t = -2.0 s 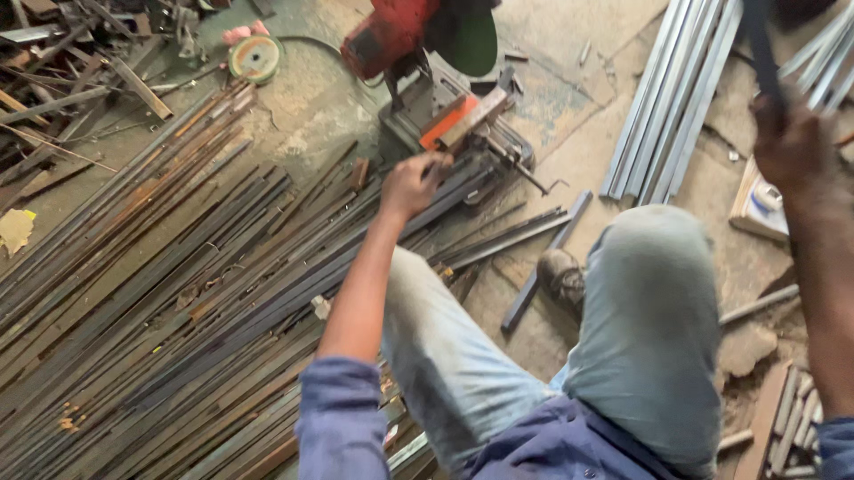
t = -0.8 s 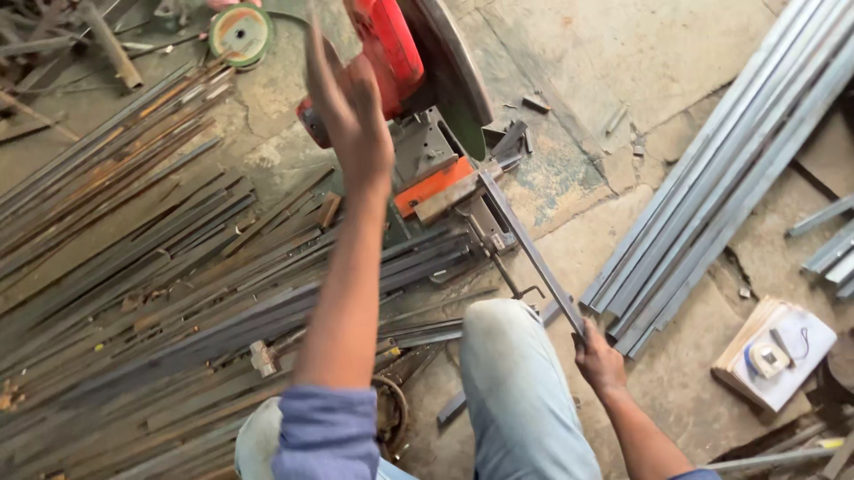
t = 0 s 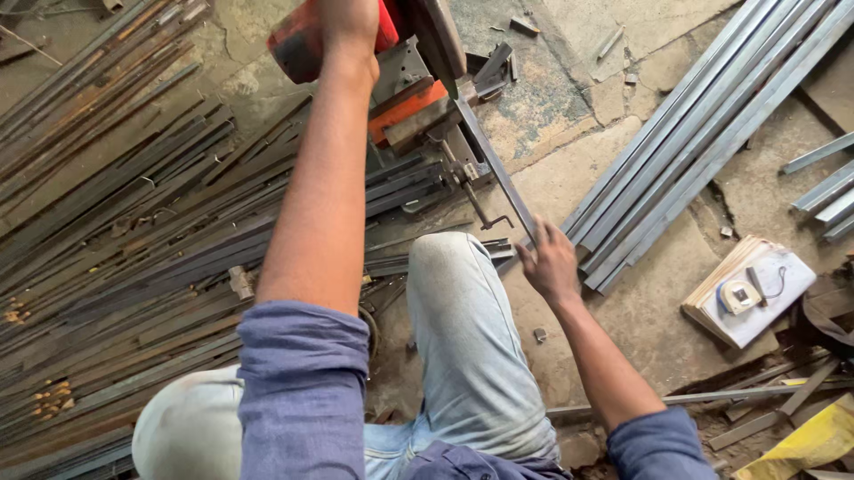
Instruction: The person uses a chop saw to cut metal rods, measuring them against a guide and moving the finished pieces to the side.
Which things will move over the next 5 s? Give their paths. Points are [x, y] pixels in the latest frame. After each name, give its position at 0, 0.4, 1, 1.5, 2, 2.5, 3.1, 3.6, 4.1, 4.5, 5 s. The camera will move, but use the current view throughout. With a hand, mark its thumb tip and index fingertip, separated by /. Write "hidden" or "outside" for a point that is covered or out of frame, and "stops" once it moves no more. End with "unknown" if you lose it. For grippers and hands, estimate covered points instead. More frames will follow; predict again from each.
red chop saw: [384, 33] [369, 6] outside [365, 6] [358, 5] [372, 18] [386, 16] [382, 10] [374, 15] [379, 11] [381, 12]
dark steel angle rod: [518, 211] [516, 203] [516, 203] [537, 248] [533, 254] [539, 259] [555, 281] [544, 256] [537, 254] stops
right hand: [518, 248]/[538, 217] [467, 214]/[481, 215] [461, 217]/[474, 189] [543, 264]/[557, 260] [542, 270]/[555, 264] [541, 266]/[556, 258] [537, 261]/[551, 259] [536, 258]/[552, 262] stops

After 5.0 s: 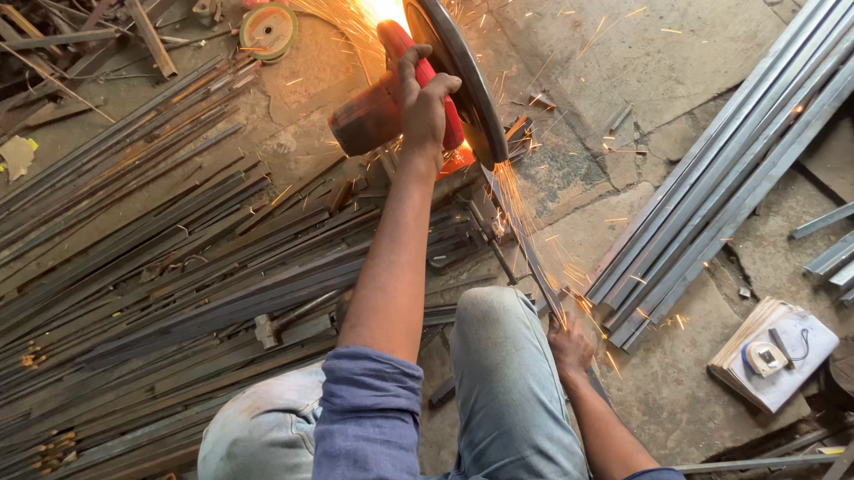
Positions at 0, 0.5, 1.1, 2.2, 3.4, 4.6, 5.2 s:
red chop saw: [427, 91] [433, 92] [419, 84] [413, 82] [410, 89] [417, 89] [422, 88]
dark steel angle rod: [556, 309] [560, 308] [567, 332] outside [556, 300] [556, 303] [555, 296]
left hand: [453, 81]/[430, 47] [459, 87]/[437, 53] [425, 26]/outside [423, 21]/outside [433, 48]/[384, 7] [441, 60]/[423, 30] [446, 61]/[429, 31]
right hand: [552, 314]/[565, 316] [554, 315]/[566, 317] [607, 371]/[573, 380] [832, 380]/[825, 365] [565, 339]/[573, 348] [559, 329]/[569, 325] [556, 325]/[565, 320]

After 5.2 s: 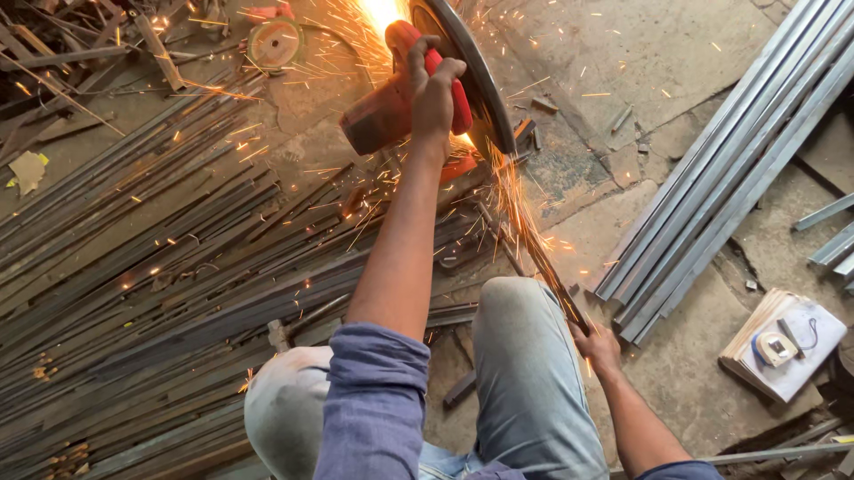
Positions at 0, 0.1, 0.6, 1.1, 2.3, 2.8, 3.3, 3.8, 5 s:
red chop saw: [435, 88] [436, 88] [441, 88] [441, 91] [442, 93] [445, 94] [427, 65] [426, 64] [422, 69]
dark steel angle rod: [563, 293] [563, 294] [565, 295] [564, 296] [575, 310] [580, 313] [573, 301] [596, 300] [575, 307]
left hand: [458, 62]/[441, 36] [459, 63]/[441, 37] [461, 67]/[442, 40] [455, 62]/[427, 28] [460, 79]/[430, 46] [457, 74]/[433, 45] outside [423, 4]/outside [415, 10]/outside
right hand: [565, 321]/[573, 316] [566, 320]/[573, 315] [565, 317]/[576, 316] [565, 320]/[579, 317] [575, 332]/[590, 329] [577, 338]/[597, 327] [607, 356]/[610, 357] [632, 362]/[626, 386] [609, 366]/[606, 395]

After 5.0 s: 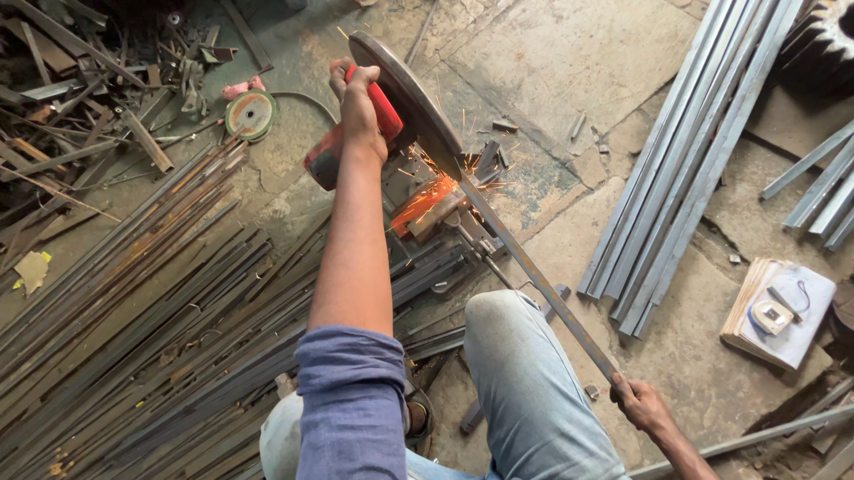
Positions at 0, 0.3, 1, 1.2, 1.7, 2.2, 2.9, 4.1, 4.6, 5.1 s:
red chop saw: [384, 117] [388, 115] [385, 136] [388, 125] [392, 136] [392, 117] [365, 127] [365, 127] [374, 112] [377, 114]
dark steel angle rod: [567, 317] [564, 315] [695, 238] [660, 188] hidden hidden [676, 152] stops
dark steel angle rod: hidden hidden hidden hidden hidden [317, 325] [520, 149] [529, 132] [525, 264] [515, 269]
left hand: [370, 70]/[347, 57] [373, 71]/[348, 57] [357, 94]/[333, 77] [365, 84]/[339, 68] [420, 101]/[421, 85] [464, 77]/[439, 55] [340, 292]/[329, 286] [358, 144]/[344, 141] [369, 74]/[354, 55] [360, 49]/[364, 60]
right hand: [610, 370]/[613, 400] [599, 367]/[598, 395] [710, 149]/[730, 144] [628, 131]/[613, 132] [388, 290]/[394, 281] [363, 309]/[364, 299] [463, 186]/[454, 176] [562, 177]/[564, 173] [539, 277]/[544, 280] [516, 272]/[516, 277]

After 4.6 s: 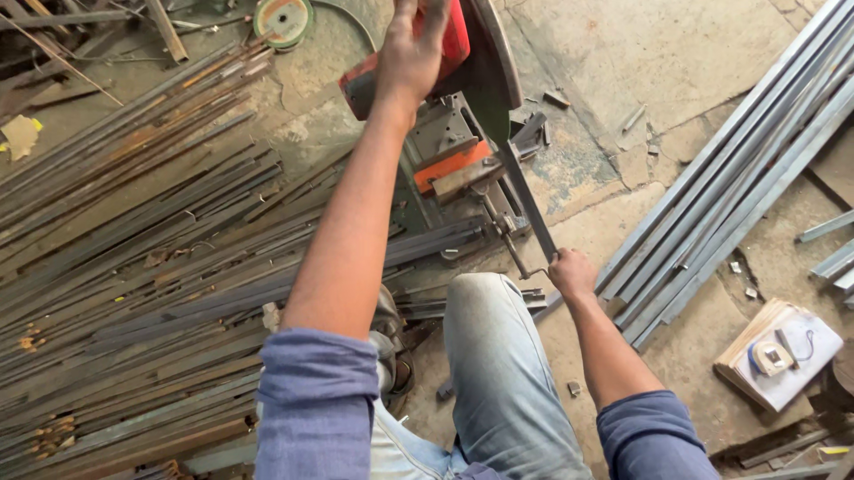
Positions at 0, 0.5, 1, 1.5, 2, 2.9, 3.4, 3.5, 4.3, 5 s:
red chop saw: [438, 51] [436, 52] [442, 61] [442, 68] [445, 68] [448, 65] stops
left hand: [444, 6]/outside outside [462, 10]/outside [470, 28]/outside [474, 30]/[461, 9] [475, 37]/[458, 12] [477, 40]/[461, 16] [477, 41]/[462, 18] [468, 28]/outside [473, 40]/[453, 10]
right hand: [555, 256]/[559, 259] [534, 246]/[531, 251] [532, 246]/[538, 245] [525, 249]/[538, 256] [528, 249]/[534, 241] stops

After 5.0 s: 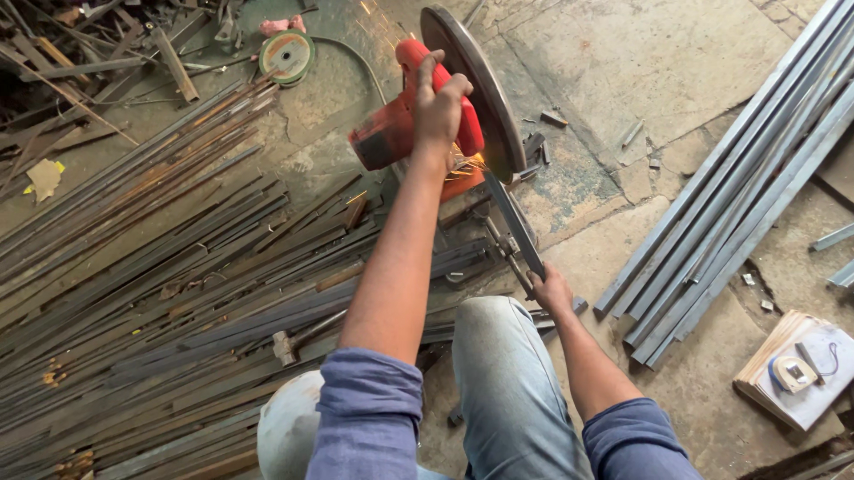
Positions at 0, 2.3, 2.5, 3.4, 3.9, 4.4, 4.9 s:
dark steel angle rod: [538, 267] hidden [622, 246] [558, 289] [558, 291] [565, 304] [558, 289]
left hand: [463, 81]/[443, 52] [467, 58]/[456, 49] [465, 52]/[454, 47] [448, 51]/[414, 14] [465, 94]/[415, 53] [469, 102]/[450, 64] [474, 102]/[455, 68]
right hand: [528, 273]/[538, 268] [848, 244]/[840, 231] [640, 312]/[647, 308] [550, 290]/[565, 280] [545, 278]/[555, 270] [544, 276]/[556, 268] [538, 264]/[553, 253]

